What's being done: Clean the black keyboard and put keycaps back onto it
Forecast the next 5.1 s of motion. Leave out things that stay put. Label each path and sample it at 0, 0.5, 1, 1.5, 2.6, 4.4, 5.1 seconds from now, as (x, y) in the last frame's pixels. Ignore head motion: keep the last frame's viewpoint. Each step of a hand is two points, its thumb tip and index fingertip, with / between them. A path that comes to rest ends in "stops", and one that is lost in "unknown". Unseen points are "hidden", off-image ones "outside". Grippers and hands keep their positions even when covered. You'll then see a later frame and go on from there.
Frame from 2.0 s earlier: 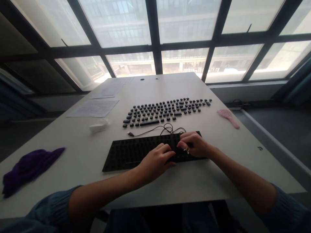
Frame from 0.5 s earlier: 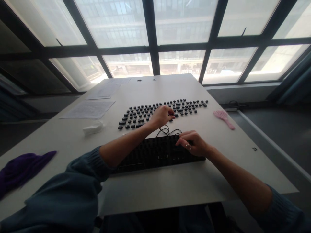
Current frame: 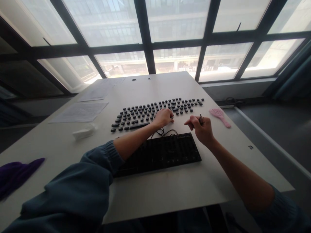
black-handled wire keycap puller: (201, 120) (196, 125) (186, 165) (184, 165) (184, 164) (190, 143) (185, 143)
small black keycap: hidden hidden hidden hidden hidden (184, 180) (172, 140)
left hand: (173, 122)/(173, 118) (176, 135)/(176, 133) (171, 168)/(172, 163) (172, 164)/(172, 166) (170, 164)/(174, 163) (186, 185)/(185, 180) (161, 140)/(170, 145)
right hand: (191, 115)/(185, 125) (187, 121)/(183, 130) (177, 162)/(176, 165) (177, 163)/(182, 166) (177, 163)/(183, 167) (183, 141)/(179, 144) (173, 142)/(171, 137)

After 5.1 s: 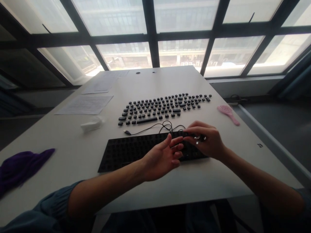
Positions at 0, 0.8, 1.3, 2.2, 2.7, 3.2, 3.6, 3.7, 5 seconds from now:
black-handled wire keycap puller: (199, 138) (192, 113) (190, 113) (190, 114) (188, 114) (188, 113) (187, 113) (187, 113) (194, 140)
small black keycap: (185, 135) (187, 115) (185, 114) (184, 114) (182, 115) stops
left hand: (173, 134)/(181, 139) (140, 136)/(146, 134) (134, 133)/(141, 132) (178, 114)/(178, 113) (177, 115)/(176, 113) (175, 110)/(173, 111) (156, 120)/(156, 123) (152, 124)/(152, 127) (176, 165)/(176, 160)
right hand: (186, 136)/(184, 132) (186, 116)/(185, 114) (185, 116)/(184, 112) (185, 116)/(184, 112) (184, 116)/(182, 113) (183, 116)/(183, 112) (182, 115)/(183, 114) (183, 115)/(183, 113) (186, 145)/(186, 147)

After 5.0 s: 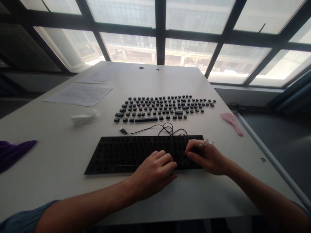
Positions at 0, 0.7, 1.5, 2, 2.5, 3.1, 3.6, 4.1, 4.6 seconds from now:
black-handled wire keycap puller: (198, 149) (189, 148) (189, 155) (193, 153) (197, 155) (196, 147) (193, 146) (195, 147) (195, 150)
left hand: (174, 174)/(175, 168) (172, 171)/(174, 167) (182, 170)/(179, 163) (181, 171)/(180, 161) (185, 168)/(184, 161) (180, 160)/(183, 157) (180, 161)/(185, 160) (180, 164)/(186, 159) (180, 160)/(181, 158)
right hand: (188, 154)/(188, 155) (182, 157)/(182, 160) (181, 161)/(184, 164) (185, 156)/(189, 162) (186, 160)/(185, 162) (185, 151)/(187, 153) (184, 150)/(186, 153) (184, 153)/(186, 156) (184, 153)/(185, 155)

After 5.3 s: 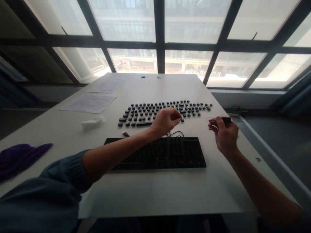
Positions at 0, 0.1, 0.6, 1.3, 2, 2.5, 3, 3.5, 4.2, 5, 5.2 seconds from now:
black-handled wire keycap puller: (225, 120) (229, 119) (228, 119) (203, 130) (187, 148) (189, 153) (193, 150) (195, 158) (202, 153) (235, 120) (234, 120)
small black keycap: (180, 117) (186, 116) (187, 118) stops
small black keycap: hidden hidden hidden hidden hidden hidden hidden (183, 159) (178, 127) (192, 118) (190, 119)
left hand: (181, 120)/(182, 120) (186, 118)/(187, 117) (186, 120)/(190, 117) (183, 119)/(184, 119) (179, 169)/(176, 162) (184, 170)/(181, 162) (184, 165)/(182, 162) (183, 162)/(183, 157) (182, 131)/(181, 126) (190, 120)/(192, 119) (192, 117)/(193, 115)
right hand: (216, 117)/(214, 120) (220, 115)/(217, 119) (220, 114)/(216, 119) (195, 135)/(196, 132) (182, 157)/(183, 156) (182, 159)/(184, 162) (184, 157)/(187, 159) (185, 162)/(184, 162) (193, 153)/(192, 153) (225, 118)/(224, 120) (224, 119)/(223, 120)

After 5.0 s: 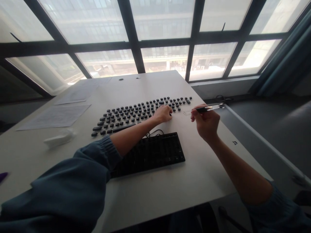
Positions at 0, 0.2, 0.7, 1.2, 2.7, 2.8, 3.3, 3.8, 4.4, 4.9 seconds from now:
black-handled wire keycap puller: (202, 110) (201, 110) (188, 121) (183, 127) (168, 154) stops
left hand: (170, 117)/(172, 116) (171, 114)/(171, 111) (155, 139)/(161, 137) (153, 159)/(161, 156) (156, 148)/(158, 145) (157, 148)/(158, 146) (157, 147)/(156, 145) (158, 147)/(156, 145) stops
right hand: (192, 110)/(193, 112) (192, 111)/(193, 113) (179, 124)/(180, 125) (175, 131)/(175, 131) (158, 156)/(156, 159) (157, 156)/(156, 158) (158, 156)/(158, 160) stops

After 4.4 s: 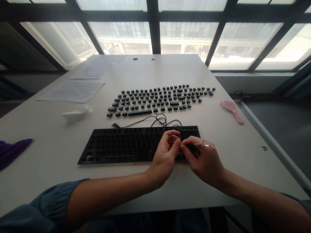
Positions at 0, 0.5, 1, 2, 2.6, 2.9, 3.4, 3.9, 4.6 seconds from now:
black-handled wire keycap puller: (195, 149) (193, 150) (198, 146) (194, 151) (199, 147) (196, 149) (194, 152) (196, 152) (203, 138)
left hand: (182, 139)/(179, 135) (183, 139)/(181, 136) (182, 137)/(182, 135) (185, 140)/(183, 135) (182, 138)/(187, 134) (183, 139)/(186, 134) (182, 141)/(182, 133) (185, 141)/(185, 133) (182, 145)/(184, 138)
right hand: (183, 147)/(182, 151) (183, 147)/(183, 152) (188, 144)/(186, 147) (185, 150)/(184, 153) (190, 146)/(188, 149) (186, 149)/(186, 152) (184, 150)/(185, 155) (186, 151)/(186, 154) (193, 139)/(191, 140)

